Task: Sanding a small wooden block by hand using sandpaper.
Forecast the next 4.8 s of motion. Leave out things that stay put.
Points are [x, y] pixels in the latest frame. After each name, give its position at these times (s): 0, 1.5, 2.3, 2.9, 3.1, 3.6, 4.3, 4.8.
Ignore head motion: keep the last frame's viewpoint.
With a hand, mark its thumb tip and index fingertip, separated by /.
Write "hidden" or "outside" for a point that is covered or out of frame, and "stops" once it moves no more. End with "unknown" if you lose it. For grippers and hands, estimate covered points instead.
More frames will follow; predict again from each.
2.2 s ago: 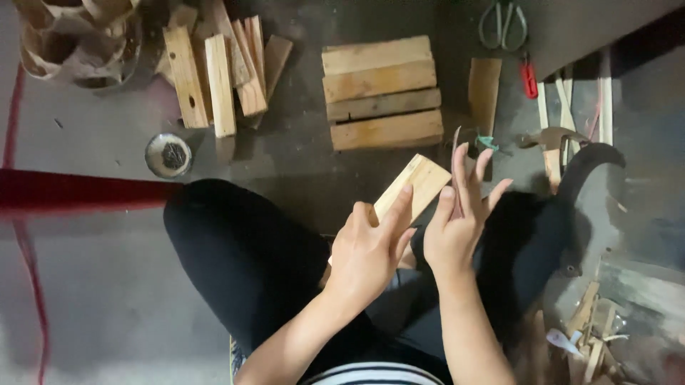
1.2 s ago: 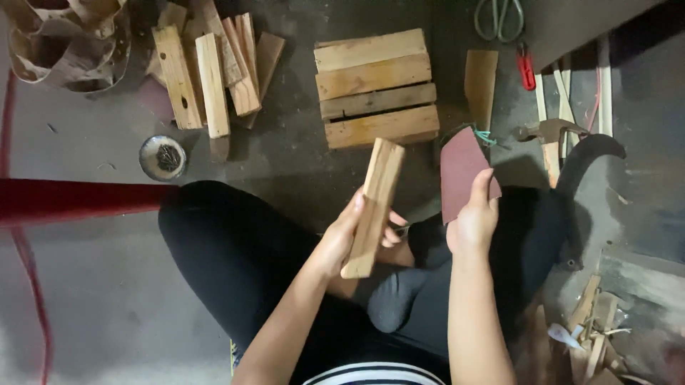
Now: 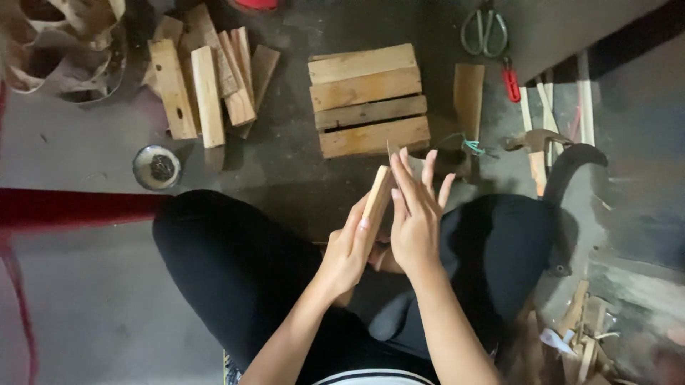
maroon sandpaper sheet: [396, 176] [398, 172] [416, 186] [409, 186] [409, 186] [414, 183] [398, 178] [411, 183]
left hand: [366, 221]/[380, 190] [358, 220]/[373, 189] [355, 213]/[378, 188] [352, 213]/[372, 190] [358, 212]/[377, 188] [360, 219]/[383, 196] stops
right hand: [395, 188]/[393, 156] [397, 190]/[392, 157] [416, 186]/[402, 159] [400, 187]/[401, 156] [402, 185]/[405, 153] [408, 184]/[411, 153] [393, 192]/[395, 158] [407, 178]/[405, 152]

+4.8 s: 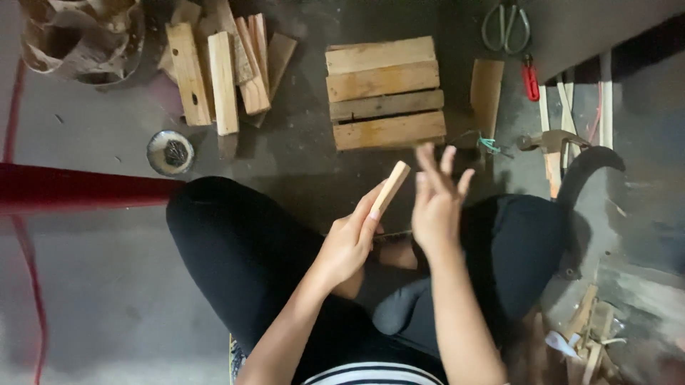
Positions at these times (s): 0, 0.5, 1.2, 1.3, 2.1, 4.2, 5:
small pale wooden block: [378, 209] [223, 69] [215, 62] [215, 64] [217, 73] [217, 73] [221, 81]
maroon sandpaper sheet: [425, 180] [450, 172] [452, 171] [454, 169] [527, 171] [505, 159] [474, 159]
left hand: [374, 211]/[386, 183] [238, 75]/[212, 64] [245, 72]/[205, 35] [244, 76]/[204, 38] [477, 305]/[493, 268] [311, 342]/[299, 269] [240, 96]/[206, 90]
right hand: [421, 174]/[420, 147] [456, 173]/[452, 176] [459, 174]/[453, 174] [457, 179]/[452, 180] [567, 151]/[536, 149] [515, 154]/[517, 156] [479, 164]/[489, 148]

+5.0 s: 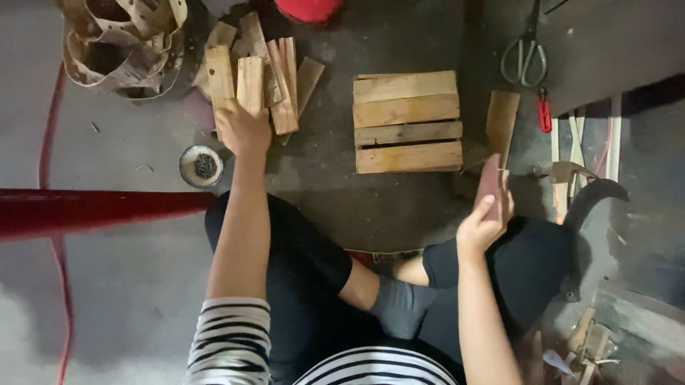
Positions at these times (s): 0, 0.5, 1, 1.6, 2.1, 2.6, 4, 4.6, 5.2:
small pale wooden block: [250, 96] [286, 88] [399, 195] [398, 202] [399, 205] [402, 207] [411, 209] [396, 195] [403, 212]
maroon sandpaper sheet: [489, 188] [482, 191] [450, 185] [447, 189] [447, 199] [451, 200] [460, 202] [458, 197] [442, 196]
left hand: [268, 112]/[237, 105] [304, 118]/[275, 120] [402, 213]/[391, 175] [398, 215]/[395, 180] [399, 219]/[400, 184] [402, 221]/[403, 187] [403, 223]/[409, 190] [404, 202]/[388, 183] [413, 214]/[405, 191]
right hand: [494, 194]/[505, 179] [488, 197]/[491, 182] [454, 190]/[449, 181] [447, 192]/[446, 176] [443, 201]/[451, 181] [446, 202]/[454, 180] [459, 206]/[463, 184] [477, 199]/[475, 200] [468, 196]/[464, 190]

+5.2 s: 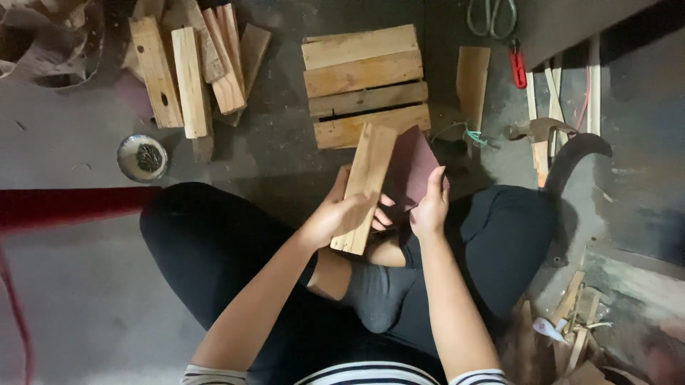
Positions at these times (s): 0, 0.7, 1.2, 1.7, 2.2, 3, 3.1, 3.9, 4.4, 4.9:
small pale wooden block: [364, 188] [377, 192] [375, 193] [375, 198] [373, 194] [374, 194] [374, 194] [374, 193] [372, 193] [370, 186]
maroon sandpaper sheet: [413, 169] [417, 163] [416, 168] [419, 171] [418, 170] [418, 168] [419, 168] [418, 167] [423, 170] [431, 170]
left hand: [375, 190]/[368, 166] [376, 189]/[388, 171] [380, 189]/[393, 168] [385, 192]/[393, 173] [381, 190]/[387, 172] [380, 192]/[386, 173] [379, 192]/[385, 173] [378, 192]/[385, 171] [378, 193]/[384, 171] [364, 189]/[379, 168]
right hand: [440, 166]/[436, 160] [416, 168]/[418, 143] [411, 175]/[415, 146] [417, 173]/[421, 147] [409, 181]/[414, 149] [413, 177]/[419, 147] [412, 178]/[419, 148] [413, 178]/[418, 148] [429, 173]/[429, 149] [447, 166]/[440, 158]

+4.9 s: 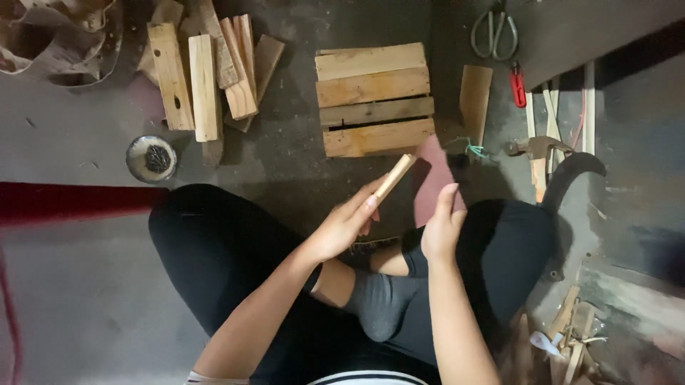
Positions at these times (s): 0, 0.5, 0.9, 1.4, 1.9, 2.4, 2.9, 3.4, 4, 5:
small pale wooden block: [377, 196] [378, 218] [369, 226] [375, 227] [369, 228] [372, 235] [377, 237] [389, 249] [396, 243] [372, 252]
maroon sandpaper sheet: [436, 183] [428, 193] [425, 197] [431, 198] [424, 205] [425, 200] [427, 193] [420, 195] [428, 189] [426, 210]
left hand: [372, 198]/[386, 179] [395, 238]/[384, 193] [379, 234]/[382, 195] [381, 243]/[390, 196] [374, 247]/[383, 197] [380, 247]/[386, 200] [387, 250]/[393, 201] [398, 237]/[389, 198] [409, 265]/[404, 207] [362, 227]/[394, 244]
right hand: [451, 179]/[444, 171] [429, 210]/[431, 174] [416, 208]/[426, 174] [426, 211]/[436, 176] [424, 216]/[427, 181] [429, 215]/[430, 180] [433, 212]/[431, 178] [446, 205]/[446, 167] [455, 178]/[441, 165] [437, 204]/[417, 194]

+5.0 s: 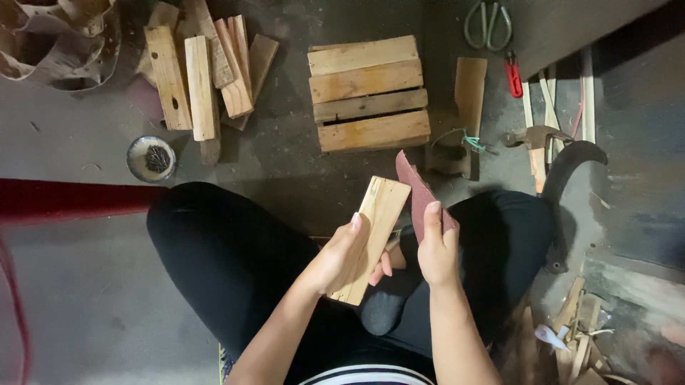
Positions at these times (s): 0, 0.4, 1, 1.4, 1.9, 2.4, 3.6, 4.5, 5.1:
small pale wooden block: [368, 241] [372, 239] [376, 234] [382, 234] [352, 237] [360, 220] [356, 213] [347, 213] [335, 202]
maroon sandpaper sheet: [421, 197] [422, 200] [414, 197] [416, 199] [429, 192] [409, 194] [421, 176] [406, 190] [408, 195]
left hand: [357, 216]/[391, 233] [368, 218]/[391, 223] [382, 233]/[380, 218] [389, 234]/[387, 213] [338, 201]/[373, 248] [356, 213]/[379, 208] [364, 217]/[364, 182] [370, 226]/[352, 184] [370, 220]/[354, 180]
right hand: [431, 190]/[412, 181] [432, 193]/[417, 191] [424, 188]/[397, 185] [435, 187]/[407, 197] [456, 195]/[438, 191] [414, 204]/[406, 167] [430, 183]/[426, 156] [412, 206]/[396, 178] [416, 201]/[399, 176]

